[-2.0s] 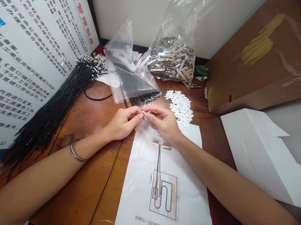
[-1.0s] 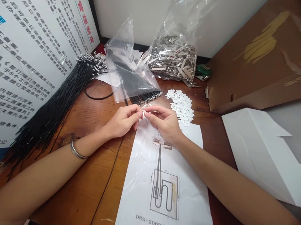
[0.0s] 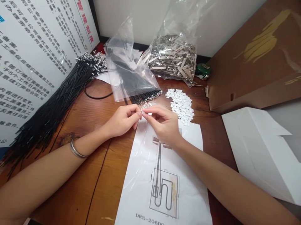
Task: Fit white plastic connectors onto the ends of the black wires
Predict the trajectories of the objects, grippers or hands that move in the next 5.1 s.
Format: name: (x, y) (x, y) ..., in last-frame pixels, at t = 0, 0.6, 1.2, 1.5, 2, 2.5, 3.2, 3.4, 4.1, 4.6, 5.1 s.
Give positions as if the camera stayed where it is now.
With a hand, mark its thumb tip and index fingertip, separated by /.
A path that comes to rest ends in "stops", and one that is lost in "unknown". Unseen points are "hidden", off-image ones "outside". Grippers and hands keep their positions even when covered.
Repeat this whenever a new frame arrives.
left hand: (142, 115)/(138, 121) (144, 114)/(138, 121) (145, 114)/(142, 118) (145, 113)/(142, 118) (145, 113)/(141, 115) (144, 112)/(141, 114) (145, 115)/(140, 116) (145, 115)/(141, 117) (145, 115)/(141, 118) (146, 117)/(141, 119) (146, 110)/(140, 113)
right hand: (143, 115)/(140, 113) (144, 113)/(142, 115) (144, 113)/(147, 116) (144, 112)/(148, 117) (144, 113)/(149, 116) (144, 113)/(147, 116) (142, 115)/(146, 119) (141, 116)/(147, 119) (141, 116)/(146, 119) (142, 117)/(147, 120) (143, 111)/(147, 115)

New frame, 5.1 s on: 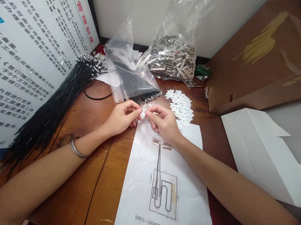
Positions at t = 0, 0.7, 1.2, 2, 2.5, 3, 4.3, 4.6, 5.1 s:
thin black wire: (106, 158) (108, 157) (107, 157) (105, 157) (104, 159) (108, 158) (105, 118) (103, 122) (97, 131)
small white plastic connector: (143, 113) (144, 111) (143, 113) (143, 113) (144, 113) (144, 112) (156, 102) (150, 106) (143, 113)
left hand: (146, 110)/(140, 113) (146, 112)/(141, 114) (145, 115)/(141, 116) (144, 112)/(140, 114) (144, 112)/(140, 114) (147, 111)/(142, 115) (136, 95)/(134, 116) (140, 102)/(136, 118) (143, 110)/(139, 118)
right hand: (143, 111)/(147, 115) (144, 111)/(146, 114) (143, 112)/(146, 115) (143, 110)/(146, 114) (144, 110)/(145, 114) (145, 110)/(146, 112) (156, 101)/(157, 104) (149, 107)/(150, 108) (144, 115)/(143, 113)

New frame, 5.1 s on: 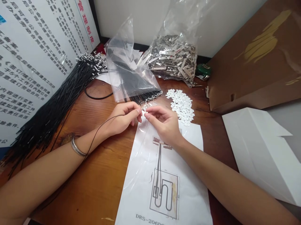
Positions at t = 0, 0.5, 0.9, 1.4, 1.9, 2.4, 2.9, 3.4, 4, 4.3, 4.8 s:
thin black wire: (97, 130) (96, 131) (96, 131) (97, 131) (96, 131) (111, 122) (113, 87) (114, 90) (113, 102) (115, 99) (117, 101)
small white plastic connector: (143, 112) (143, 113) (143, 112) (145, 113) (144, 113) (157, 100) (166, 98) (164, 103) (167, 102) (168, 102) (167, 99)
left hand: (143, 109)/(140, 117) (144, 112)/(140, 119) (144, 112)/(141, 119) (146, 111)/(143, 119) (146, 111)/(143, 120) (144, 102)/(141, 120) (109, 71)/(115, 99) (125, 78)/(131, 97) (132, 90)/(131, 108) (138, 94)/(142, 116) (141, 104)/(137, 118)
right hand: (144, 115)/(144, 113) (145, 114)/(142, 112) (145, 114)/(142, 112) (146, 115)/(144, 113) (146, 115)/(143, 113) (157, 101)/(157, 103) (165, 99)/(168, 102) (163, 103)/(164, 105) (167, 102)/(167, 106) (168, 99)/(167, 103) (169, 97)/(166, 100)

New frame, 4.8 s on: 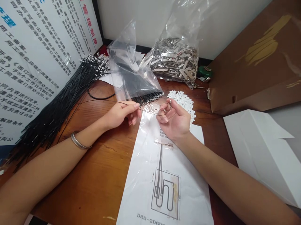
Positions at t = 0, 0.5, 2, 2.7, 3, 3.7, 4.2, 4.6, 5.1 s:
thin black wire: hidden hidden (125, 87) (125, 89) (126, 90) (129, 100) (138, 111) (148, 110) (149, 128)
left hand: (143, 106)/(139, 119) (76, 70)/(98, 86) (127, 108)/(131, 106) (129, 106)/(130, 105) (129, 105)/(132, 104) (139, 113)/(141, 115) (146, 124)/(149, 104) (140, 111)/(139, 112) (147, 136)/(146, 133)
right hand: (170, 99)/(167, 102) (184, 93)/(160, 102) (148, 110)/(147, 112) (147, 111)/(147, 113) (146, 112)/(146, 115) (143, 123)/(141, 110) (150, 113)/(142, 111) (162, 106)/(152, 104) (167, 96)/(155, 102)

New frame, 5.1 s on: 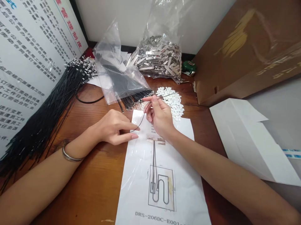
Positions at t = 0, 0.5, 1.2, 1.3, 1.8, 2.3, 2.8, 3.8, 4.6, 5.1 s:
thin black wire: (139, 126) (146, 148) (116, 148) (116, 147) (117, 160) (112, 162) (106, 165) (107, 165) (108, 165) (124, 162)
left hand: (137, 135)/(137, 132) (141, 148)/(149, 145) (137, 120)/(129, 124) (137, 120)/(130, 124) (137, 121)/(132, 126) (134, 122)/(130, 126) (135, 120)/(131, 125) (135, 119)/(131, 125) (137, 121)/(128, 128) (142, 138)/(140, 138)
right hand: (153, 94)/(143, 101) (154, 90)/(145, 98) (135, 111)/(134, 117) (135, 110)/(134, 117) (137, 108)/(131, 112) (139, 110)/(137, 108) (137, 111)/(138, 107) (137, 111)/(138, 110) (136, 110)/(136, 111) (139, 105)/(139, 107)

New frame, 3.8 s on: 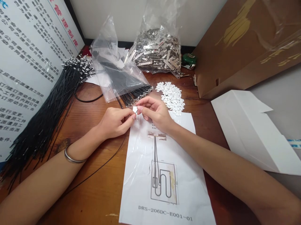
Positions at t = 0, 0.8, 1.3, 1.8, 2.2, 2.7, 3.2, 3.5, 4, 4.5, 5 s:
thin black wire: (108, 162) (110, 162) (125, 158) (120, 155) (114, 157) (114, 162) (111, 166) (112, 166) (113, 166) (111, 166) (110, 162)
small white plastic connector: hidden hidden hidden hidden hidden hidden hidden (162, 97) (163, 98) (152, 90) (137, 103)
left hand: (134, 116)/(131, 122) (136, 118)/(127, 125) (142, 134)/(140, 135) (134, 121)/(126, 128) (133, 111)/(133, 107) (134, 114)/(130, 121) (134, 111)/(135, 112) (134, 112)/(136, 111) (134, 112)/(136, 112) (136, 111)/(138, 113) (134, 105)/(134, 109)
right hand: (136, 108)/(137, 106) (135, 107)/(135, 108) (137, 102)/(138, 104) (139, 100)/(140, 102) (139, 100)/(139, 103) (134, 111)/(134, 112) (169, 93)/(164, 92) (165, 100)/(164, 101) (165, 101)/(164, 101) (152, 90)/(154, 91) (137, 103)/(139, 102)

